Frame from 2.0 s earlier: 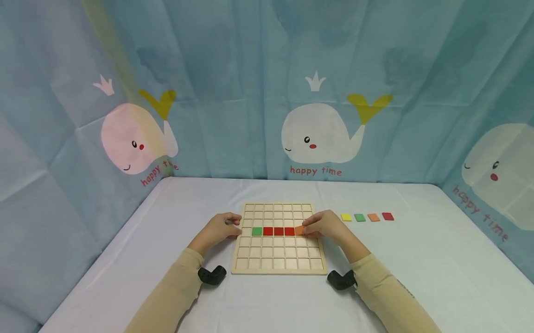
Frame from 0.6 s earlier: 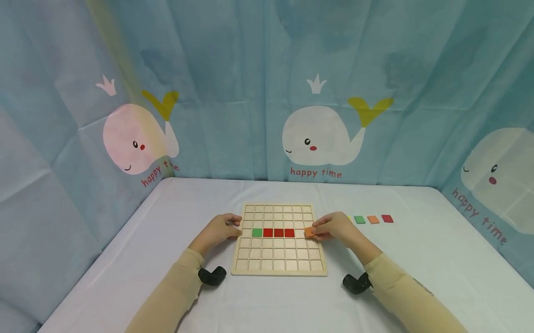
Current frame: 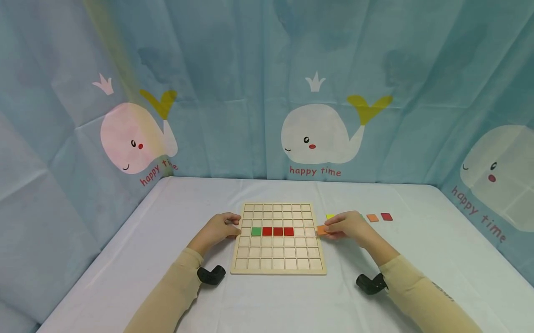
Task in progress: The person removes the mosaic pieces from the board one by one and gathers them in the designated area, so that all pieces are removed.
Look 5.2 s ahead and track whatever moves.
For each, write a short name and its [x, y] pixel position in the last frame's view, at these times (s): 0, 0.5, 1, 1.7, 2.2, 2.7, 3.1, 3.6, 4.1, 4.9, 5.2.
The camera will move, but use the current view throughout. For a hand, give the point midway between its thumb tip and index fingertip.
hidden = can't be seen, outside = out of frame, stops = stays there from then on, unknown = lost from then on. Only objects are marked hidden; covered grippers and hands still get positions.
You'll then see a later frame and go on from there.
orange square mosaic tile: [322, 229] [331, 229] [335, 229] stops
right hand: [320, 230] [329, 230] [334, 230] [335, 230] [335, 230] [335, 229] [336, 231] [335, 230] [334, 230] [324, 224] [315, 225]

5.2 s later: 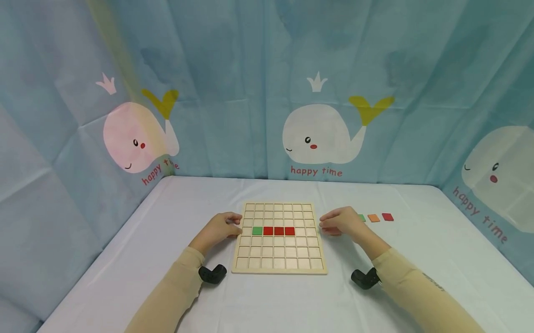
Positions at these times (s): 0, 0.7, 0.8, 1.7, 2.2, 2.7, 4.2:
right hand: [316, 225] [301, 226] [300, 226] [291, 231] [289, 231] [288, 231] [291, 227]

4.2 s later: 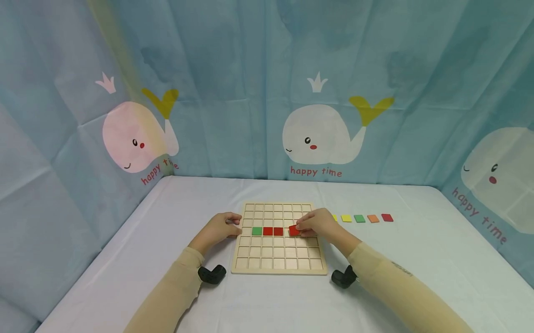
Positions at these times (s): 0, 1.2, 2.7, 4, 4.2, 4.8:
red square mosaic tile: [294, 230] [321, 228] [349, 229] stops
right hand: [291, 227] [318, 225] [348, 228] [351, 229] stops

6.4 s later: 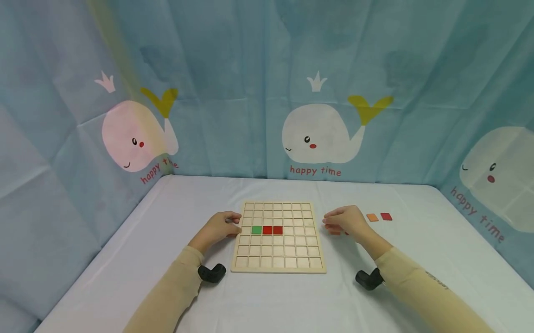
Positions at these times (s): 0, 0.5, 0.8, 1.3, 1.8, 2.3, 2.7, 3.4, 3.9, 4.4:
red square mosaic tile: [278, 230] [278, 230] [278, 230] [278, 230] [278, 230] [278, 230] [278, 230] [278, 229] [282, 230] [299, 227]
right hand: [320, 221] [302, 222] [296, 222] [288, 223] [280, 228] [277, 230] [276, 230] [274, 227] [279, 226] [297, 224]

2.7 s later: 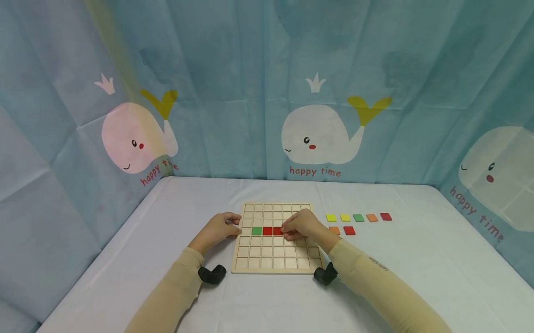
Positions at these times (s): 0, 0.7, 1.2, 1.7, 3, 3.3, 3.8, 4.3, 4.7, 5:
red square mosaic tile: [278, 231] [278, 230] [282, 230] [299, 228] [334, 226] [340, 226] [350, 227] [358, 228] [363, 229] [364, 229]
right hand: [276, 230] [274, 228] [279, 227] [297, 225] [331, 223] [338, 224] [348, 225] [360, 223] [365, 226] [367, 226]

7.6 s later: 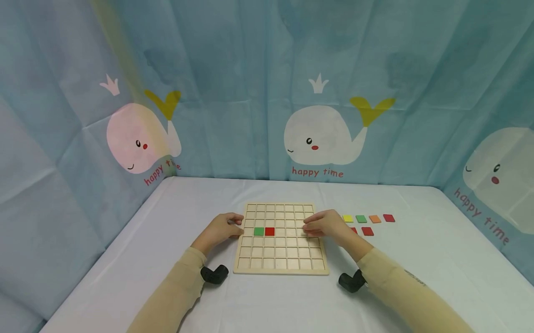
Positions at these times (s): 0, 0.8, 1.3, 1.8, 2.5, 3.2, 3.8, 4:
right hand: [299, 226] [280, 229] [273, 231] [268, 231] [266, 231] [266, 229] [270, 229] [275, 230]

